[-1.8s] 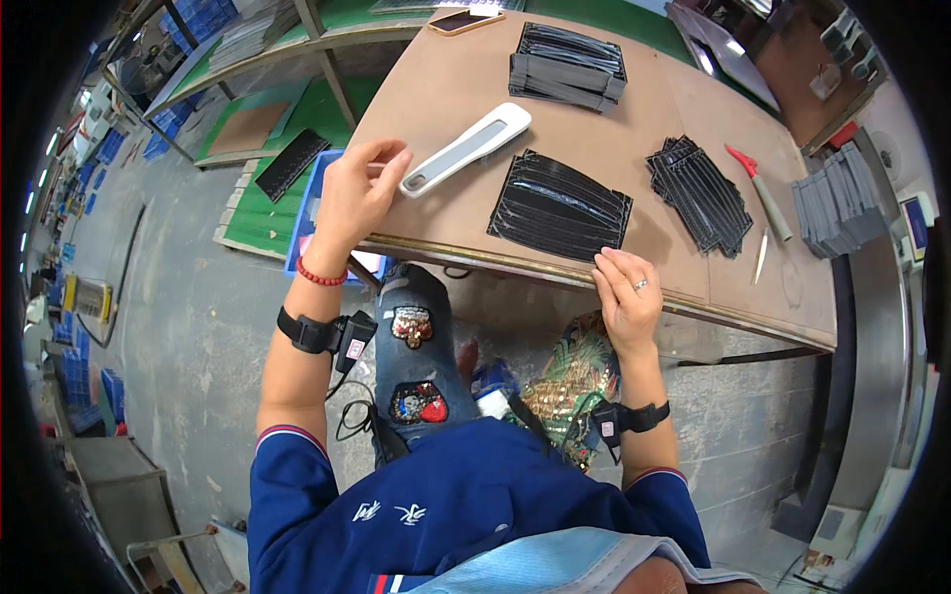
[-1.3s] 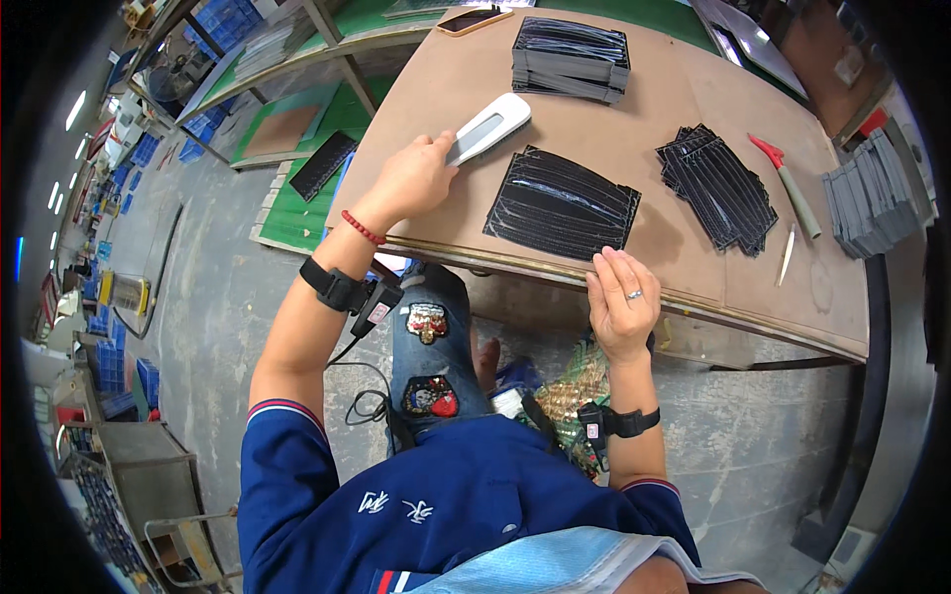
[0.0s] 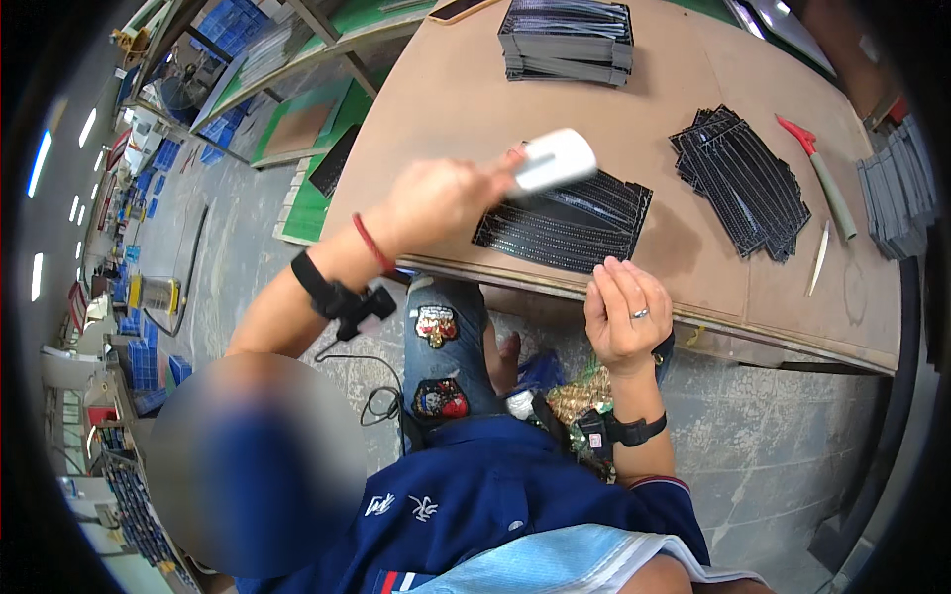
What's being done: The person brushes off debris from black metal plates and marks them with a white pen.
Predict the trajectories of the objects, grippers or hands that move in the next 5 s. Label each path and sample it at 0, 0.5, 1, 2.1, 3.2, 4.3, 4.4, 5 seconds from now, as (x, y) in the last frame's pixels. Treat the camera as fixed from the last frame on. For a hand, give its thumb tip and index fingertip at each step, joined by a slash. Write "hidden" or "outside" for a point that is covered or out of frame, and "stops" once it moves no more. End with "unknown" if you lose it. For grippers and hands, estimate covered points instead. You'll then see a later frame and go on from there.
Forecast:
white cleaning brush: (528, 172) (487, 148) (536, 263) (585, 208) (505, 142) (586, 166) (591, 167) (660, 150)
black slotted metal plate: (565, 218) (562, 211) (564, 208) (577, 190) (575, 204) (549, 214) (554, 215) (578, 212)
left hand: (507, 201)/(523, 160) (478, 182)/(485, 148) (504, 265)/(526, 221) (542, 209)/(563, 178) (486, 161)/(493, 141) (528, 296)/(522, 245) (527, 296)/(521, 247) (539, 294)/(525, 253)
right hand: (599, 282)/(605, 273) (598, 280)/(604, 272) (602, 283)/(607, 272) (602, 281)/(604, 273) (606, 282)/(609, 275) (603, 216)/(627, 171) (620, 219)/(636, 177) (669, 181)/(674, 156)

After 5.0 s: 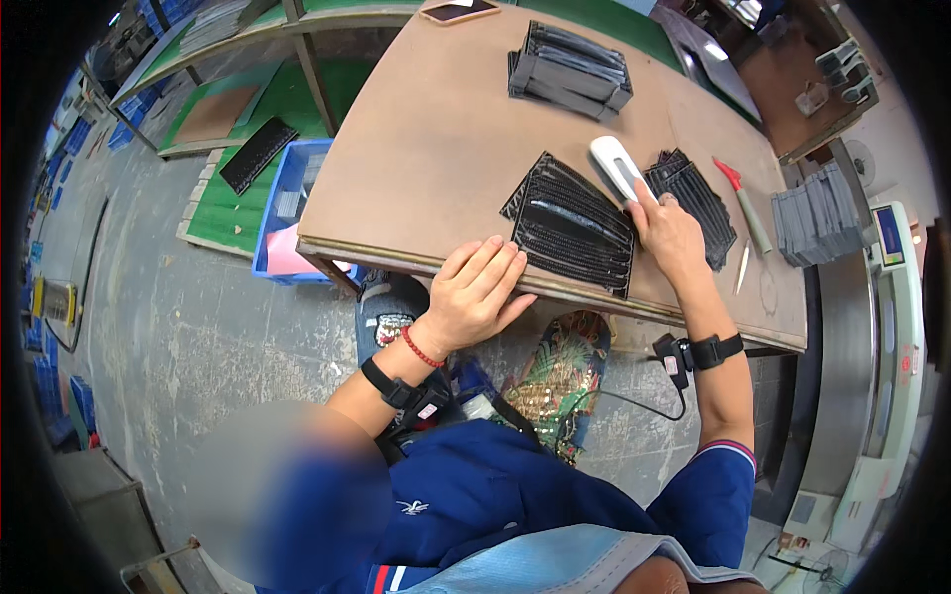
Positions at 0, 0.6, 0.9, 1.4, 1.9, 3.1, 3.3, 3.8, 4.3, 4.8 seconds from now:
white cleaning brush: (629, 180) (579, 248) (563, 282) (616, 240) (635, 205) (568, 196) (632, 216) (516, 208) (647, 249) (615, 229)
black slotted metal plate: (572, 227) (572, 211) (564, 216) (563, 209) (571, 211) (551, 221) (569, 211) (571, 191) (563, 211) (554, 217)
right hand: (636, 206)/(640, 186) (591, 294)/(589, 256) (590, 318)/(590, 279) (619, 285)/(623, 251) (631, 240)/(634, 213) (583, 226)/(578, 199) (632, 254)/(632, 224) (542, 249)/(530, 212) (668, 280)/(653, 250) (637, 262)/(618, 234)

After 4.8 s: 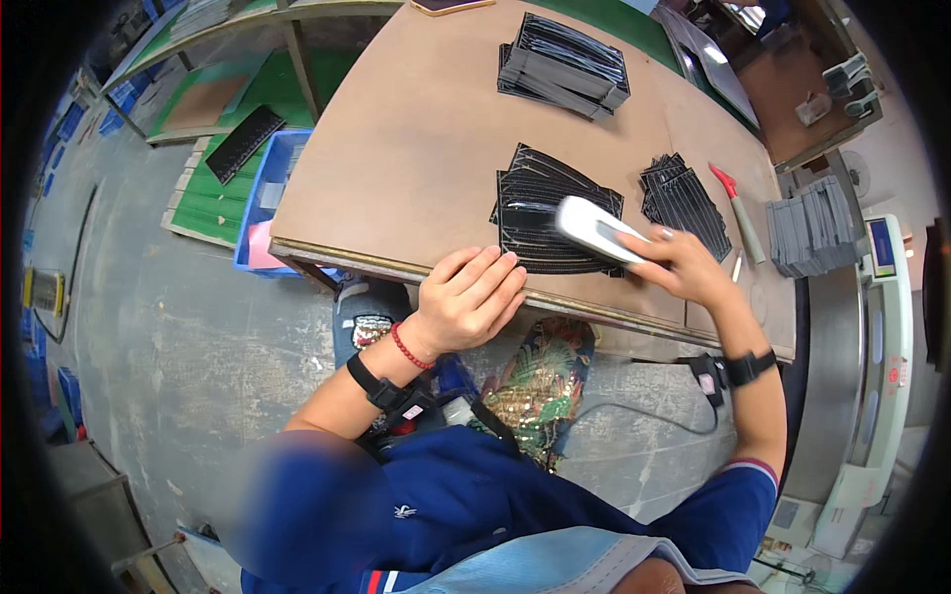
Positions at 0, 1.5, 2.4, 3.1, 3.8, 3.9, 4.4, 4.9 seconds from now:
white cleaning brush: (611, 236) (604, 195) (497, 188) (550, 177) (611, 165) (608, 161) (595, 211) (534, 317)
black slotted metal plate: (547, 221) (552, 220) (529, 222) (522, 216) (531, 210) (527, 209) (516, 218) (518, 215)
left hand: (513, 294)/(520, 275) (520, 290)/(522, 273) (523, 282)/(524, 271) (526, 305)/(530, 276) (522, 309)/(534, 275) (521, 309)/(528, 259) (496, 302)/(491, 228) (483, 295)/(488, 238)
right hand: (632, 272)/(613, 241) (625, 235)/(609, 205) (540, 222)/(513, 192) (571, 218)/(563, 188) (614, 202)/(612, 176) (615, 198)/(614, 172) (596, 256)/(601, 220) (551, 364)/(548, 318)

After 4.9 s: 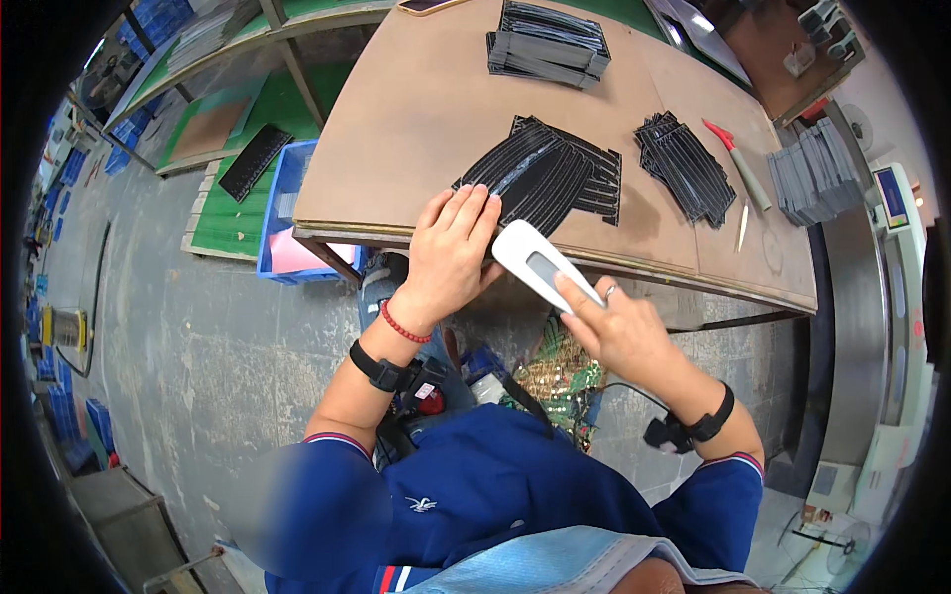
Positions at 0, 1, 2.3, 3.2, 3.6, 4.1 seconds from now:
white cleaning brush: (551, 275) (608, 149) (508, 193) (652, 146) (655, 147) (659, 147)
black slotted metal plate: (525, 180) (533, 182) (539, 174) (522, 183) (526, 186) (490, 235)
left hand: (501, 261)/(499, 203) (510, 266)/(508, 211) (502, 265)/(501, 227) (516, 245)/(531, 269) (522, 235)/(534, 271) (429, 275)/(444, 276)
right hand: (573, 320)/(565, 275) (612, 188)/(612, 158) (543, 228)/(526, 193) (650, 190)/(658, 161) (652, 194)/(662, 164) (655, 196)/(667, 163)

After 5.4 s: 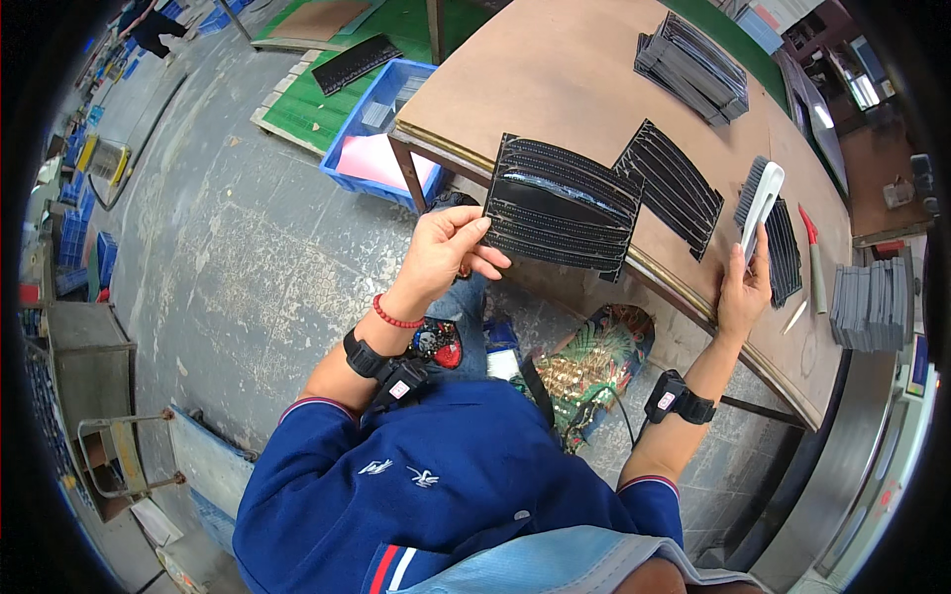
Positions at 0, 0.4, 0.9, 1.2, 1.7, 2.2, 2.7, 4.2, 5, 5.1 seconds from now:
white cleaning brush: (759, 208) (759, 207) (758, 209) (757, 208) (555, 220) (611, 264) (673, 294) (773, 252) (794, 326) (792, 326)
black slotted metal plate: (562, 205) (560, 206) (550, 199) (548, 198) (572, 183) (566, 191) (568, 202) (565, 199) (776, 236) (776, 236)
left hand: (485, 222)/(500, 225) (483, 222)/(500, 221) (473, 216)/(489, 215) (472, 215)/(489, 214) (486, 207)/(501, 203) (488, 207)/(506, 201) (489, 208)/(507, 203) (484, 209)/(505, 205) (730, 201)/(718, 187) (722, 205)/(709, 181)
right hand: (738, 252)/(756, 229) (737, 250)/(757, 228) (736, 250)/(757, 228) (735, 250)/(756, 226) (584, 272)/(575, 229) (636, 315)/(629, 273) (685, 350)/(688, 307) (751, 296)/(771, 273) (790, 350)/(787, 329) (789, 348)/(786, 328)

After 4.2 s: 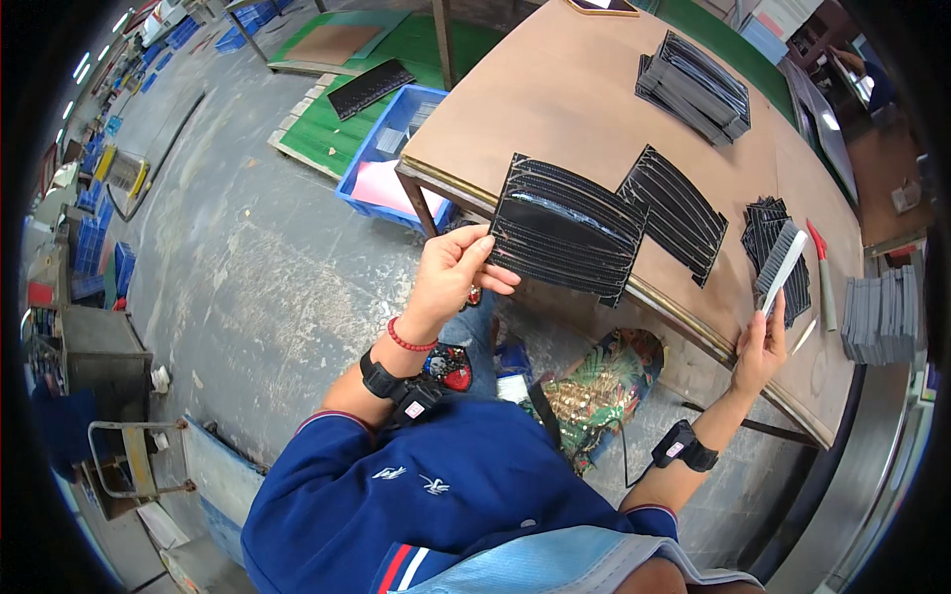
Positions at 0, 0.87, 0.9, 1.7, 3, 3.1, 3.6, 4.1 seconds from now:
white cleaning brush: (780, 272) (802, 346) (801, 346) (631, 209) (654, 272) (703, 261) (723, 247) (726, 250)
black slotted metal plate: (569, 227) (783, 253) stops
left hand: (489, 240)/(509, 235) (733, 224)/(722, 209) (725, 229)/(713, 204) (602, 294)/(618, 255) (613, 301)/(627, 261) stops
right hand: (758, 318)/(778, 293) (798, 371)/(795, 350) (797, 369)/(794, 348) (640, 253)/(667, 217) (651, 325)/(685, 281) (698, 306)/(725, 270) (735, 289)/(741, 250) (741, 287)/(742, 247)

